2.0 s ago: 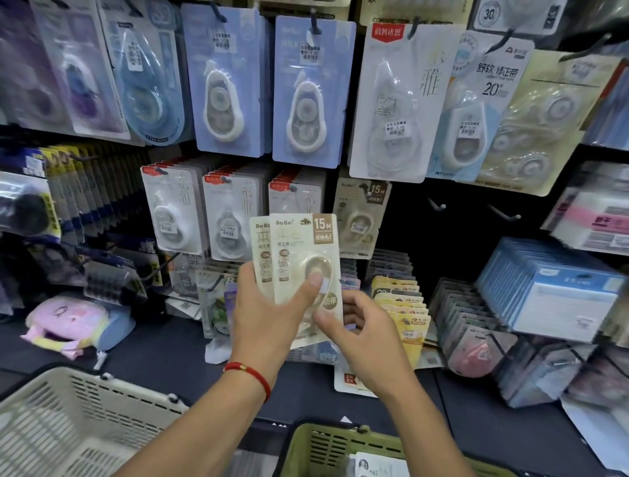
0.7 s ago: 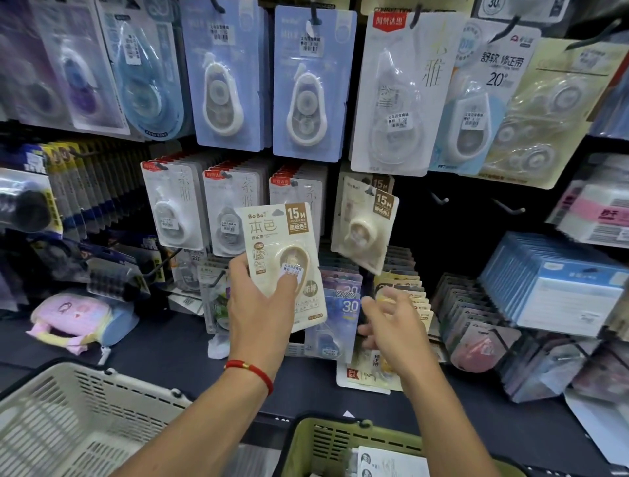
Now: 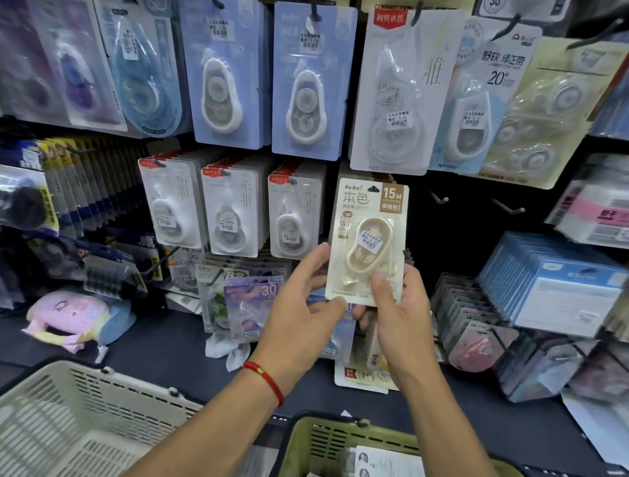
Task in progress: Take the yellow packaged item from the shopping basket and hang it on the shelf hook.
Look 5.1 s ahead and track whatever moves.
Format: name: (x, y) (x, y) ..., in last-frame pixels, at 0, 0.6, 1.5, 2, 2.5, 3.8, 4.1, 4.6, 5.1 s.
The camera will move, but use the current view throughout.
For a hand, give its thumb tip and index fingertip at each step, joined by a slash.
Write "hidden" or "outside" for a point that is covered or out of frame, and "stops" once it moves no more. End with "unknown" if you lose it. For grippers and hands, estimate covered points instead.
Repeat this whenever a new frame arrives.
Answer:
yellow correction tape pack: (368, 242) (358, 234) (361, 205) stops
yellow correction tape pack: hidden outside outside outside outside (295, 475) (290, 448) (259, 451) outside
yellow correction tape pack: (388, 463) (388, 463) (388, 463) (388, 463) outside outside outside outside outside
left hand: (335, 302)/(327, 247) (326, 290)/(318, 246) (308, 292)/(307, 240) outside outside outside outside/(321, 472) outside/(281, 466) (323, 474)/(307, 449)
right hand: (375, 271)/(374, 265) (377, 285)/(376, 278) (360, 263)/(354, 236) outside/(375, 463) outside outside outside outside/(398, 457) (455, 447)/(446, 473)

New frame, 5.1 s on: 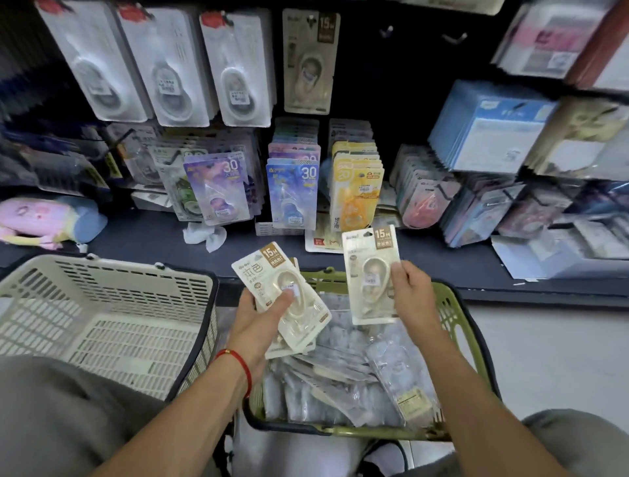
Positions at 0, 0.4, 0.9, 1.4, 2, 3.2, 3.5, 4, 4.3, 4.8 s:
yellow correction tape pack: (280, 339) (273, 229) (223, 129) (183, 107) (212, 112) (267, 122) (304, 94) (313, 88) (305, 62) (303, 59)
yellow correction tape pack: (281, 295) (289, 214) (258, 136) (229, 115) (261, 123) (304, 45) hidden hidden hidden hidden
yellow correction tape pack: (372, 274) (330, 215) (306, 111) (302, 70) (295, 39) hidden hidden hidden hidden hidden
left hand: (292, 290)/(279, 278) (310, 211)/(294, 195) (275, 140)/(243, 112) (241, 117)/(199, 88) (264, 123)/(226, 96) (268, 129)/(246, 96) (286, 143)/(262, 87) (296, 146)/(281, 91) (263, 147)/(253, 95) (269, 163)/(259, 103)
right hand: (396, 265)/(389, 283) (338, 216)/(340, 209) (315, 122)/(328, 113) (319, 68)/(327, 61) (280, 133)/(275, 139) (290, 131)/(289, 132) (319, 115)/(321, 106) (329, 107)/(333, 99) (307, 122)/(305, 90) (307, 135)/(300, 101)

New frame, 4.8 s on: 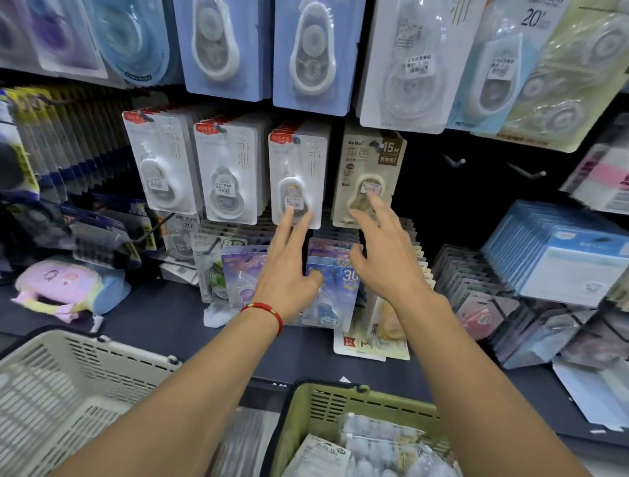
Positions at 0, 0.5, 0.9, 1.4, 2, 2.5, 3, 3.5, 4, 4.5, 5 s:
yellow correction tape pack: hidden hidden outside (347, 459) (283, 451) (270, 421) (213, 403) (267, 375) (288, 266) (230, 220) (257, 225)
yellow correction tape pack: hidden hidden hidden hidden outside (315, 440) (252, 438) (316, 410) (331, 294) (285, 249) (312, 252)
yellow correction tape pack: hidden hidden hidden hidden hidden hidden (325, 464) (384, 399) (401, 304) (380, 205) (370, 189)
left hand: (314, 271)/(312, 211) (301, 386)/(319, 362) (306, 467)/(322, 434) outside/(338, 452) (284, 458)/(294, 431) (316, 450)/(300, 420) (257, 431)/(236, 404) (325, 409)/(300, 387) (347, 294)/(320, 268) (288, 234)/(253, 217) (316, 242)/(278, 216)
right hand: (357, 245)/(353, 210) (357, 472)/(358, 442) outside (378, 465)/outside outside (356, 438)/(338, 440) (343, 463)/(335, 445) (404, 451)/(439, 395) (410, 304)/(408, 308) (385, 213)/(393, 211) (345, 251)/(345, 249)

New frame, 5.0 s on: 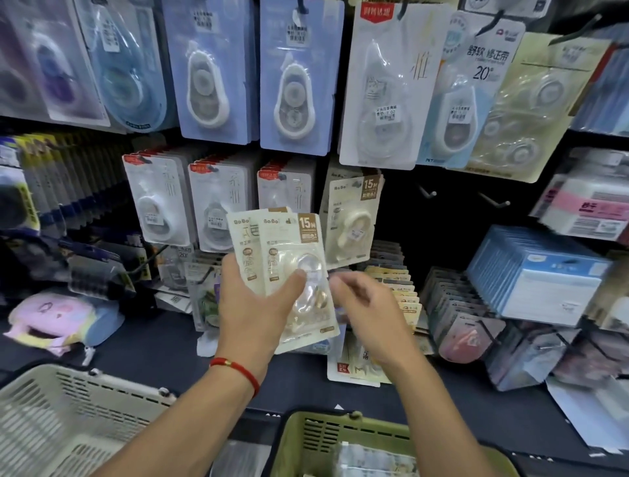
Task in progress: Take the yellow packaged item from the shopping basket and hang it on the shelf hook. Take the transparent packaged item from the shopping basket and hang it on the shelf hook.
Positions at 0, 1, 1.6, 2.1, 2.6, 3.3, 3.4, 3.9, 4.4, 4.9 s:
yellow correction tape pack: (247, 256) (277, 265) (354, 241) (342, 237) stops
yellow correction tape pack: (299, 280) (354, 223) hidden hidden hidden hidden hidden hidden hidden hidden
green shopping basket: (383, 449) (383, 449) (383, 449) (383, 449) (383, 449) outside outside outside outside outside
left hand: (301, 272)/(265, 249) (286, 270)/(265, 250) (338, 286)/(325, 236) (326, 303)/(323, 249) (336, 333)/(342, 299) outside/(259, 452) outside/(262, 459) outside/(304, 460) outside/(362, 461) outside
right hand: (329, 279)/(330, 277) (358, 265)/(375, 250) (362, 253)/(373, 243) (357, 271)/(356, 243) (389, 326)/(374, 299) outside outside outside outside outside

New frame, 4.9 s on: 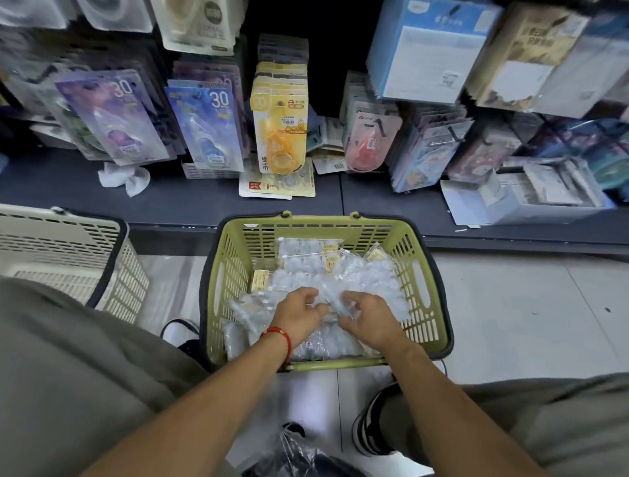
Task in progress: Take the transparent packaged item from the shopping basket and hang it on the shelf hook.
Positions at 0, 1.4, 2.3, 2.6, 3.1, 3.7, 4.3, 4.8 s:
transparent correction tape pouch: hidden hidden (361, 276) (372, 267) (322, 191) (298, 26) outside outside
transparent correction tape pouch: hidden hidden (287, 291) (293, 285) (285, 221) (227, 34) outside outside
left hand: (328, 306)/(318, 291) (296, 298)/(268, 280) (294, 284)/(251, 281) (301, 274)/(260, 266) (305, 221)/(279, 203) (254, 49)/(218, 9) outside outside
right hand: (340, 319)/(341, 296) (368, 292)/(372, 269) (360, 313)/(364, 282) (379, 257)/(379, 253) (311, 189)/(316, 189) outside outside outside

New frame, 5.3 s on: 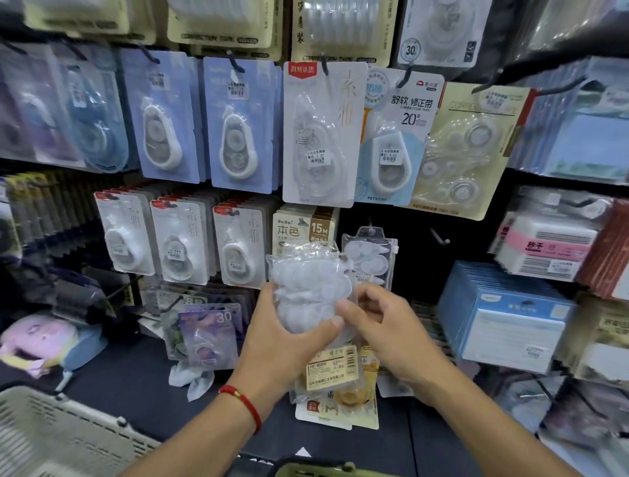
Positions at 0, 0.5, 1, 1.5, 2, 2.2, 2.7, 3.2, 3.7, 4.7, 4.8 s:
transparent correction tape pouch: (314, 317) (373, 292) (366, 292) (368, 262) hidden hidden hidden hidden hidden hidden hidden
transparent correction tape pouch: hidden (311, 319) (297, 318) (320, 329) (373, 301) (371, 298) (359, 261) (349, 251) stops
transparent correction tape pouch: hidden hidden hidden hidden (295, 321) (294, 321) (296, 321) (313, 327) (346, 331) (362, 295) (364, 279)
left hand: (337, 328)/(306, 284) (306, 289)/(296, 270) (295, 284)/(280, 270) (328, 307)/(295, 285) (294, 286)/(289, 277) (294, 286)/(289, 276) (294, 286)/(289, 282) (321, 298)/(296, 285) (307, 294)/(303, 286) (285, 297)/(286, 283) (286, 301)/(293, 286)
right hand: (336, 301)/(338, 309) (383, 270)/(385, 287) (373, 277)/(377, 291) (326, 309)/(334, 300) (376, 278)/(376, 275) (378, 274)/(380, 273) (372, 255)/(374, 268) (356, 298)/(347, 307) (367, 311)/(362, 325) (384, 278)/(381, 286) (378, 292)/(386, 285)

